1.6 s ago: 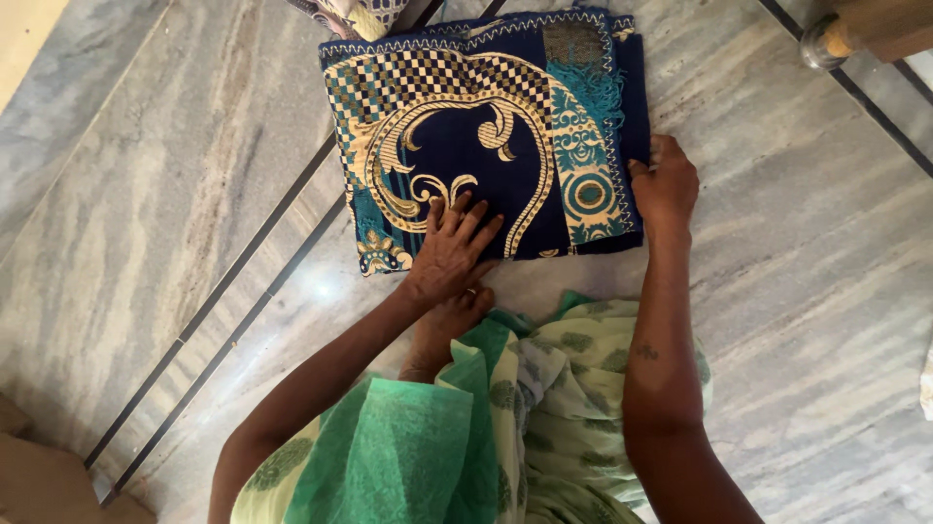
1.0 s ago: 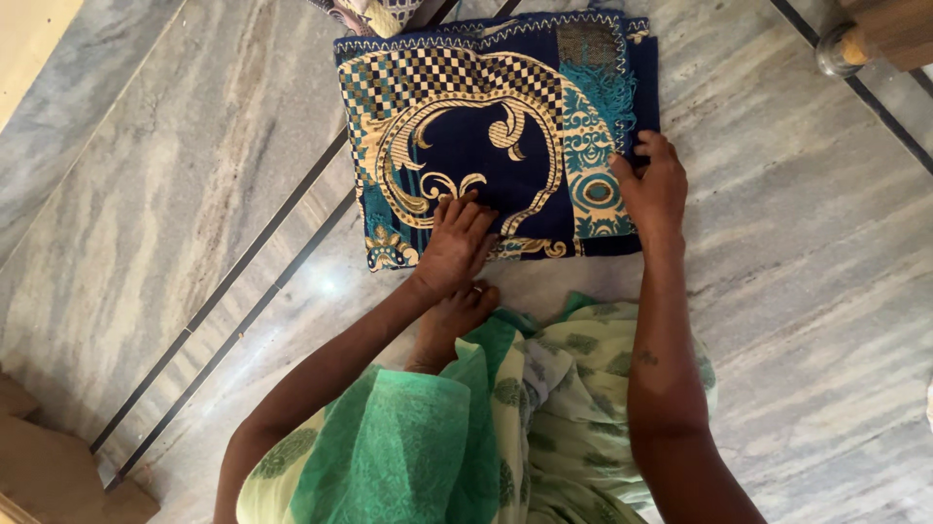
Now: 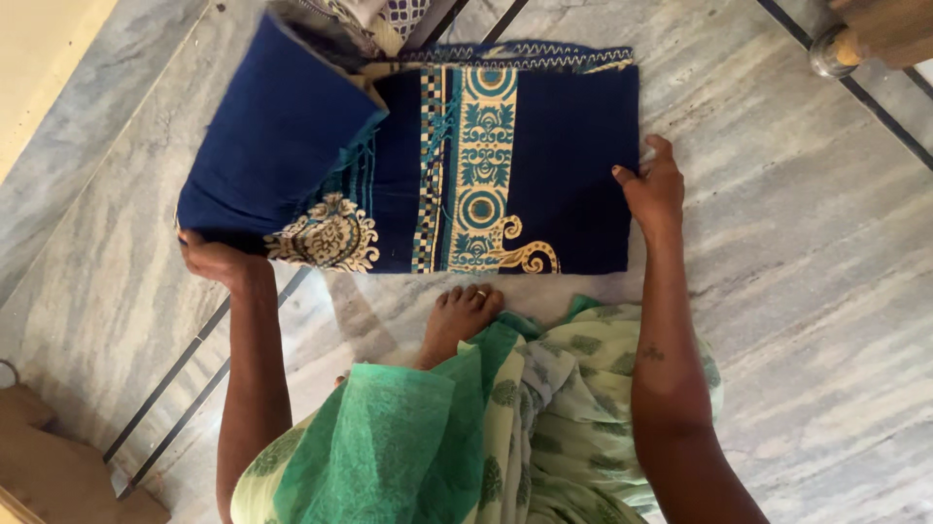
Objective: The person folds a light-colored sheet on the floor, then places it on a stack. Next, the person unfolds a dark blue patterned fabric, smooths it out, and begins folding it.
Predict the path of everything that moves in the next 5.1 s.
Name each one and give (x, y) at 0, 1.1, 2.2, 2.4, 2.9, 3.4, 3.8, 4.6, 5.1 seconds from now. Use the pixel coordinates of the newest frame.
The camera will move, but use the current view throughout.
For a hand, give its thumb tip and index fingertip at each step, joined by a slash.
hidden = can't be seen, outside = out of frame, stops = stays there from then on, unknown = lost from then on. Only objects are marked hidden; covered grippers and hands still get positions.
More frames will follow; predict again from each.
dark blue patterned fabric: (423, 160) (527, 170) (470, 188) (466, 184) (467, 188) (475, 185) (477, 183) (477, 185) (556, 160)
left hand: (482, 298)/(484, 282) (317, 196)/(325, 184) (422, 217)/(420, 180) (467, 238)/(458, 190) (469, 144)/(457, 74) (480, 139)/(473, 88) (472, 240)/(478, 227) (424, 213)/(419, 192) (409, 195)/(410, 184)
right hand: (617, 171)/(648, 141) (686, 167)/(708, 147) (635, 151)/(655, 108) (642, 145)/(663, 105) (639, 153)/(666, 115) (637, 154)/(670, 114) (650, 160)/(690, 110) (720, 160)/(740, 148) (898, 174)/(910, 183)

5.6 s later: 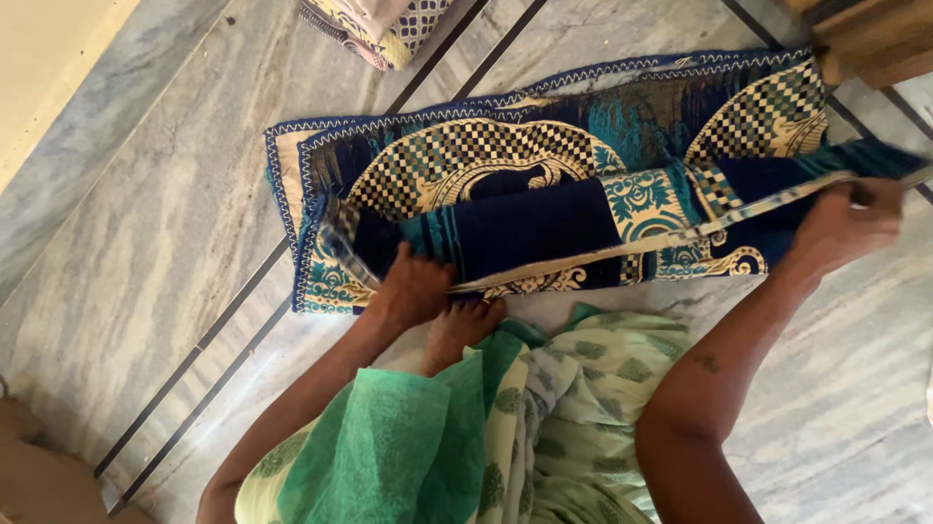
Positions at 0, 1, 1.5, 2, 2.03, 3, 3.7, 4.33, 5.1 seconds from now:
dark blue patterned fabric: (557, 186) (561, 188) (564, 182) (558, 175) (560, 175) (572, 183) (576, 189) (561, 172) (543, 130)
left hand: (442, 290)/(439, 282) (471, 334)/(500, 295) (451, 251)/(446, 224) (350, 318)/(369, 295) (348, 314)/(370, 288) (489, 313)/(483, 302) (444, 271)/(418, 252) (423, 265)/(396, 232) (373, 145)/(389, 97)
right hand: (853, 196)/(857, 188) (743, 189)/(733, 194) (741, 183)/(728, 187) (731, 166)/(731, 169) (730, 166)/(734, 167) (706, 160)/(723, 158) (659, 166)/(686, 131) (584, 205)/(622, 149) (579, 179)/(594, 147)

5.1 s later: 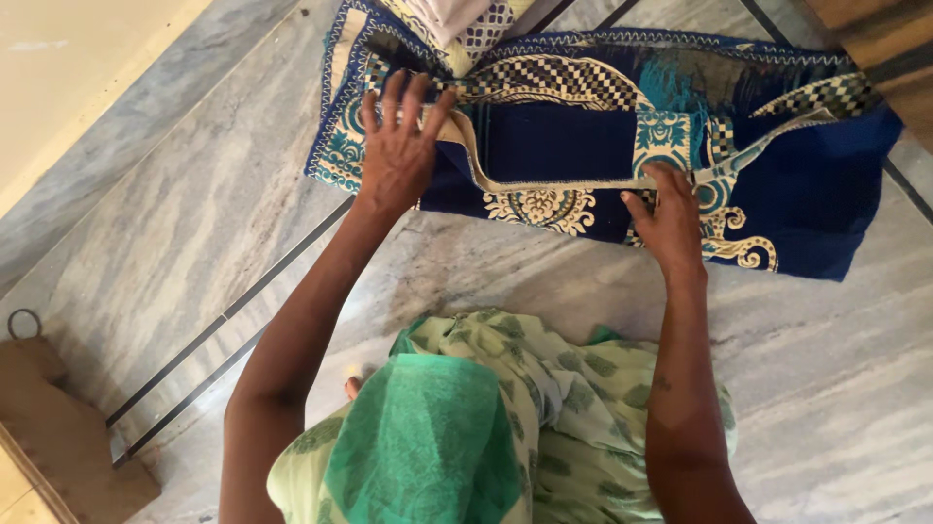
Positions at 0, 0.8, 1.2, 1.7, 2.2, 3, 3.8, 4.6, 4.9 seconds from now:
dark blue patterned fabric: (598, 141) (603, 134) (610, 139) (602, 140) (602, 142) (587, 143) (604, 144) (609, 155) (600, 163)
left hand: (423, 134)/(448, 87) (409, 116)/(417, 95) (349, 142)/(344, 135) (371, 179)/(378, 157) (359, 183)/(371, 163) (350, 187)/(355, 165) (353, 190)/(352, 168) (286, 156)/(286, 136) (287, 164)/(279, 153)
right hand: (625, 196)/(646, 166) (651, 190)/(677, 160) (731, 176)/(773, 167) (724, 169)/(752, 150) (742, 183)/(748, 171) (679, 226)/(687, 225) (829, 213)/(812, 186) (870, 249)/(856, 245) (860, 251)/(842, 246)

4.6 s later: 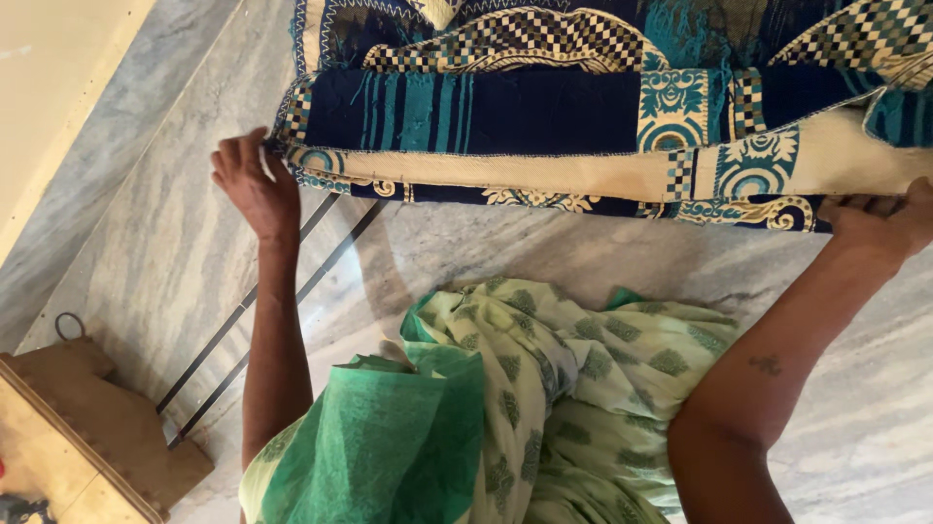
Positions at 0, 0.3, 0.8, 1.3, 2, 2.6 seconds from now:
dark blue patterned fabric: (605, 105) (608, 114) (600, 121) (597, 126) (602, 121) (608, 123)
left hand: (267, 150)/(263, 129) (271, 157)/(261, 148) (323, 155)/(332, 157) (318, 135)/(327, 153) (315, 160)/(324, 162) (318, 146)/(322, 152)
right hand: (929, 176)/(913, 173) (917, 180)/(895, 176) (888, 160)/(862, 150) (872, 152)/(845, 136) (900, 174)/(874, 144) (930, 169)/(919, 150)

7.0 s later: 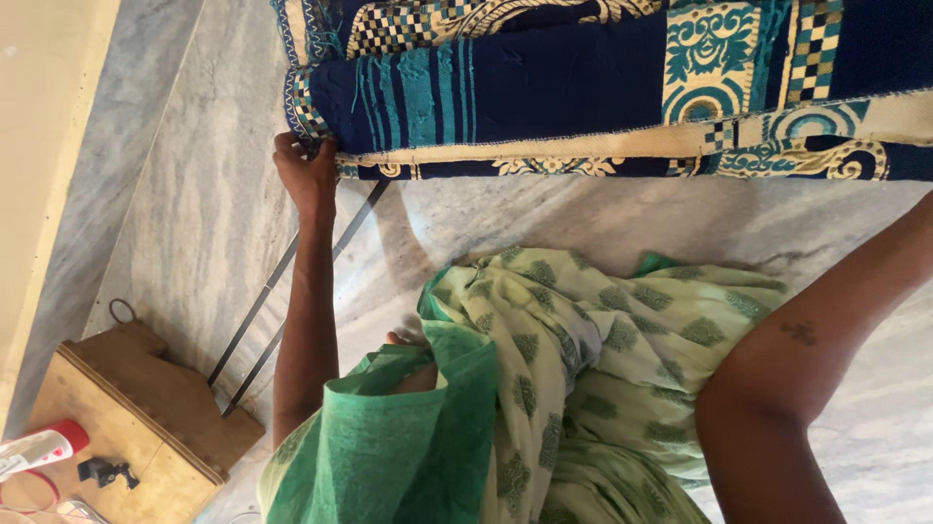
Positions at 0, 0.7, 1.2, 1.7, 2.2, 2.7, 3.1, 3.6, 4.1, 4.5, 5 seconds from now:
dark blue patterned fabric: (620, 76) (616, 75) (596, 89) (603, 138) (593, 176) (575, 251) (574, 209) (602, 159) (624, 114) (624, 113) (648, 107)
left hand: (328, 139)/(305, 138) (316, 137)/(319, 135) (171, 172)/(177, 141) (182, 265)/(179, 243) (294, 299)/(262, 283) (614, 353)/(629, 311) (590, 388)/(599, 362) (582, 181)/(595, 129) (616, 40)/outside (509, 179)/(495, 113) (505, 137)/(476, 54)

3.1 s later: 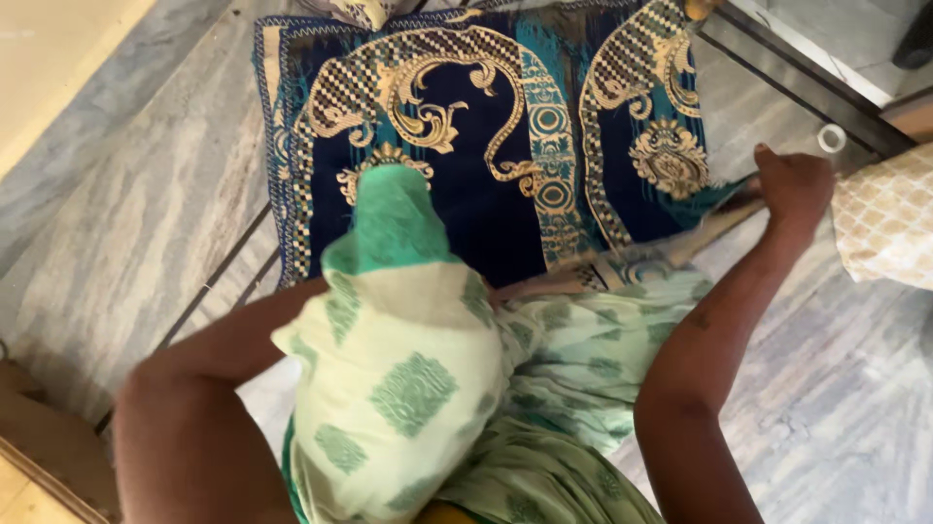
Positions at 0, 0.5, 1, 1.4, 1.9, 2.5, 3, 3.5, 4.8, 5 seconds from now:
dark blue patterned fabric: (488, 153) (502, 157) (512, 138) (511, 129) (524, 120) (521, 133) (510, 144) stops
left hand: (518, 276)/(522, 267) (491, 163)/(495, 129) (500, 88)/(483, 41) (442, 167)/(429, 125) (437, 141)/(415, 91) (499, 239)/(494, 209) (493, 261)/(483, 230) (470, 237)/(462, 233) (474, 254)/(465, 254) (477, 263)/(462, 261)
right hand: (768, 152)/(777, 171) (561, 167)/(587, 137) (606, 112)/(629, 90) (607, 120)/(629, 98) (578, 182)/(593, 141) (669, 191)/(697, 178) (736, 232)/(769, 239) (741, 225)/(776, 239) (739, 222)/(760, 237) (732, 232)/(742, 243)

